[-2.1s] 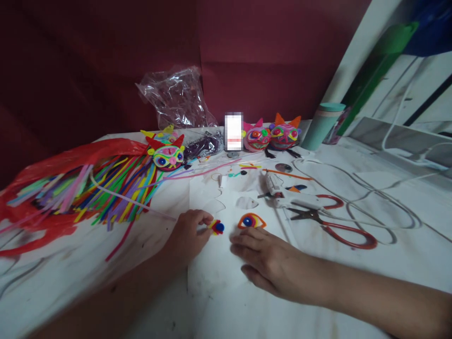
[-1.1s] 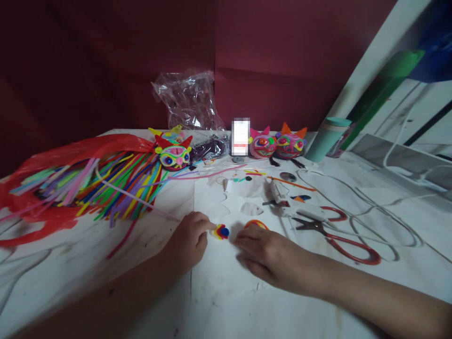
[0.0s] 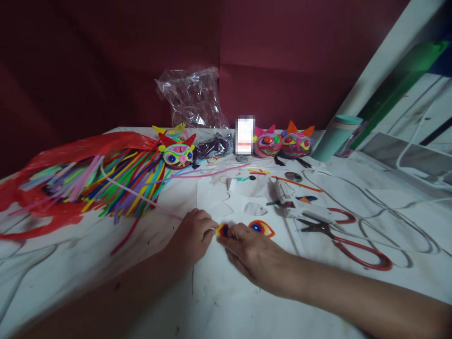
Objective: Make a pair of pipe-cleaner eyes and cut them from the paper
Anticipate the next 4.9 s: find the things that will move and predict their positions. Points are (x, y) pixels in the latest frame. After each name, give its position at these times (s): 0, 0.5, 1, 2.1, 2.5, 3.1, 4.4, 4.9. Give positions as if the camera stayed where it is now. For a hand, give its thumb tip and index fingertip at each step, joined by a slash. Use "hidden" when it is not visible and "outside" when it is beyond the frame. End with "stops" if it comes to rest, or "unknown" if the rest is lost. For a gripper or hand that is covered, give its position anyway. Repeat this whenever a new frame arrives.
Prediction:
right hand: (230, 250)/(220, 250) (234, 242)/(222, 239) (243, 229)/(230, 222) (236, 229)/(228, 229) (228, 249)/(220, 239) (227, 249)/(219, 237) (227, 250)/(219, 239) (237, 235)/(230, 238)

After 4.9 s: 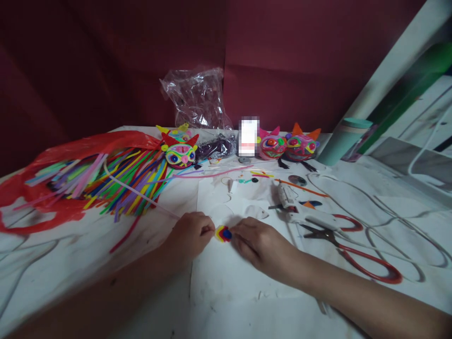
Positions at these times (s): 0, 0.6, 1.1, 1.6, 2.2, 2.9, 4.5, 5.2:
left hand: (209, 231)/(213, 238) (214, 232)/(219, 237) (208, 229)/(214, 231) (211, 231)/(214, 237) (209, 237)/(215, 233) (207, 232)/(216, 233) (223, 235)/(222, 235) (199, 202)/(199, 206)
right hand: (237, 238)/(229, 242) (230, 241)/(221, 233) (239, 234)/(226, 233) (238, 233)/(237, 241) (237, 238)/(230, 240) (239, 234)/(234, 240) (251, 206)/(255, 215) (341, 148)/(337, 174)

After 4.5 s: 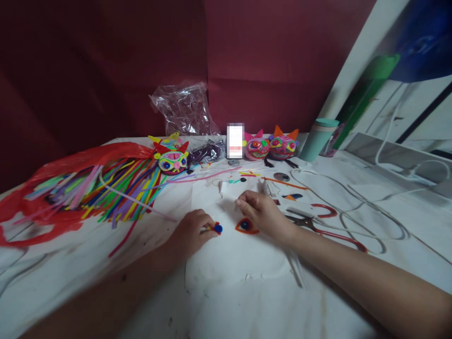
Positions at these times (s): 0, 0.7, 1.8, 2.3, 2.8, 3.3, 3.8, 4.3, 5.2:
white hot glue gun: (272, 191) (272, 191) (273, 194) (322, 176) (317, 179) stops
orange pipe cleaner: (286, 184) (286, 184) (286, 184) (286, 184) (286, 184) (286, 184) (286, 184) (286, 184) (268, 177)
left hand: (214, 231)/(213, 231) (190, 202)/(190, 206) (205, 219)/(203, 217) (203, 217)/(202, 218) (202, 217)/(202, 219) (200, 222)/(204, 227) (202, 224)/(205, 231) (202, 224)/(206, 229) (202, 220)/(204, 223)
right hand: (235, 201)/(241, 210) (297, 146)/(299, 168) (292, 210)/(289, 199) (345, 183)/(335, 178) (340, 180)/(336, 177) (231, 235)/(224, 237) (222, 240)/(210, 237) (227, 229)/(213, 227) (268, 176)/(269, 171)

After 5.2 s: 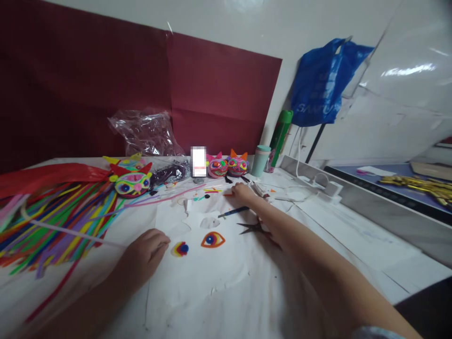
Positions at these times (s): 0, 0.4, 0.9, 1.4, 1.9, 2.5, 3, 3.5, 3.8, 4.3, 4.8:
orange pipe cleaner: (228, 194) (214, 225) (206, 233) (211, 231) stops
left hand: (166, 244)/(168, 248) (169, 241)/(172, 244) (192, 236)/(198, 240) (200, 244)/(207, 243) (201, 243)/(207, 249) stops
right hand: (228, 193)/(229, 188) (218, 225)/(212, 228) (215, 230)/(210, 234) (213, 230)/(209, 234) (220, 228)/(218, 231) (229, 234)/(227, 239) (226, 231)/(224, 236) (231, 239)/(222, 241) (232, 240)/(222, 241) (232, 242)/(227, 245) (231, 244)/(231, 248)

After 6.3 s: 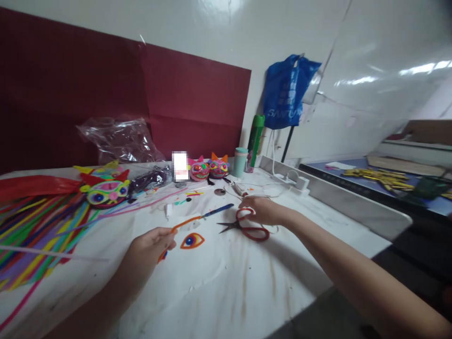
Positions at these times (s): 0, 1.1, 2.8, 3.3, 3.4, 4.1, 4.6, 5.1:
red-handled scissors: (243, 225) (208, 242) (241, 228) stops
orange pipe cleaner: (183, 223) (175, 226) (172, 234) (167, 248) (168, 249) (170, 242) (157, 239) (159, 241)
left hand: (177, 234)/(176, 237) (173, 234)/(173, 243) (162, 229)/(156, 235) (160, 253)/(168, 255) (160, 253)/(167, 256) (154, 251)/(155, 257) (146, 247)/(148, 253) (145, 249)/(146, 255)
right hand: (246, 216)/(241, 214) (205, 250)/(199, 237) (192, 231)/(186, 224) (175, 249)/(172, 254) (175, 252)/(174, 257) (185, 239)/(185, 245) (182, 246)/(173, 245) (171, 256)/(161, 259)

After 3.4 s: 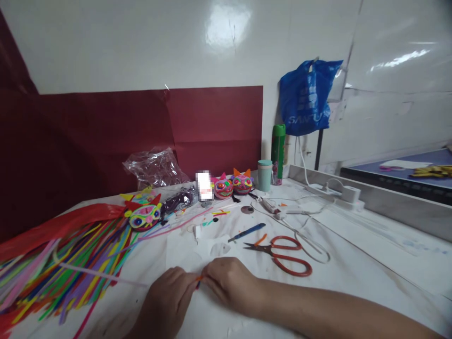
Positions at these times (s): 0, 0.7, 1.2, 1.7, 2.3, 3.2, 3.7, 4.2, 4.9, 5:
orange pipe cleaner: (200, 277) (200, 268) (188, 264) (190, 265) (195, 273) (195, 276) stops
left hand: (192, 281)/(199, 285) (187, 278)/(188, 284) (178, 273)/(181, 279) (177, 274)/(179, 281) (184, 280)/(187, 284) (182, 279)/(190, 284) (182, 280)/(194, 282) (184, 279)/(194, 280) (179, 288)/(195, 288) (180, 288)/(195, 288)
right hand: (207, 280)/(206, 285) (216, 266)/(216, 272) (213, 273)/(204, 272) (203, 284)/(193, 286) (205, 273)/(200, 278) (207, 276)/(201, 282) (212, 276)/(200, 286) (214, 275)/(201, 287) (214, 272)/(201, 288) (213, 271)/(201, 288)

